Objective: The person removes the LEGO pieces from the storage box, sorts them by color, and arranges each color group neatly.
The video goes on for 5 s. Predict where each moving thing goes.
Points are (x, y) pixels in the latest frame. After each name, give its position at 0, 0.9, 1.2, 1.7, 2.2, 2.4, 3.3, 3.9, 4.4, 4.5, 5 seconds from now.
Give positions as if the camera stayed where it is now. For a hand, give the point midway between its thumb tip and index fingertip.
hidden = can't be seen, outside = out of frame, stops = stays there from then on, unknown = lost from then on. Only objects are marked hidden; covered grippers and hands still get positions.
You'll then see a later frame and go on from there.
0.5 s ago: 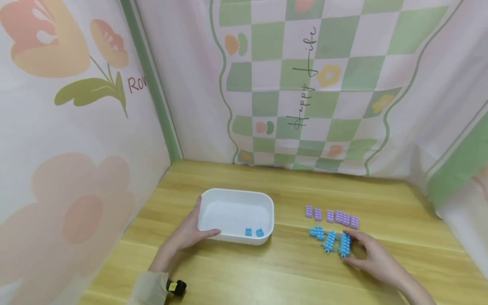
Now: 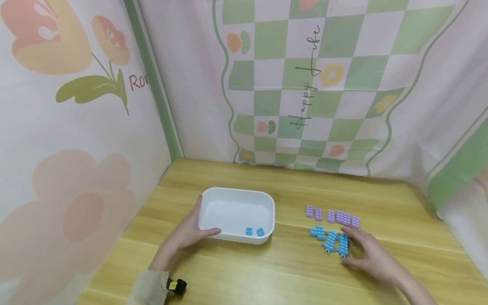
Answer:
small blue square LEGO brick: (249, 230) (249, 230) (249, 230) (249, 231) (246, 225) (245, 221) (289, 220) (344, 242) (355, 250) (355, 250) hidden
right hand: (349, 242) (283, 215) (267, 216) (259, 231) (255, 229) (252, 223) (294, 221) (349, 243) (361, 249) (360, 250) (351, 235)

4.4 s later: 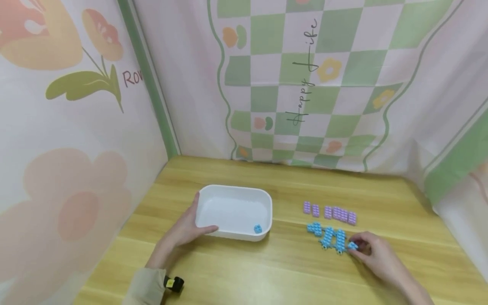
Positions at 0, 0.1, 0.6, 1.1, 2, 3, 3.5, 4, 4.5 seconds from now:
small blue square LEGO brick: (258, 229) (258, 229) (258, 229) (258, 229) (257, 225) (257, 216) (279, 223) (310, 229) (351, 241)
right hand: (358, 245) (357, 246) (348, 232) (285, 208) (267, 228) (264, 220) (285, 225) (316, 230) (355, 241)

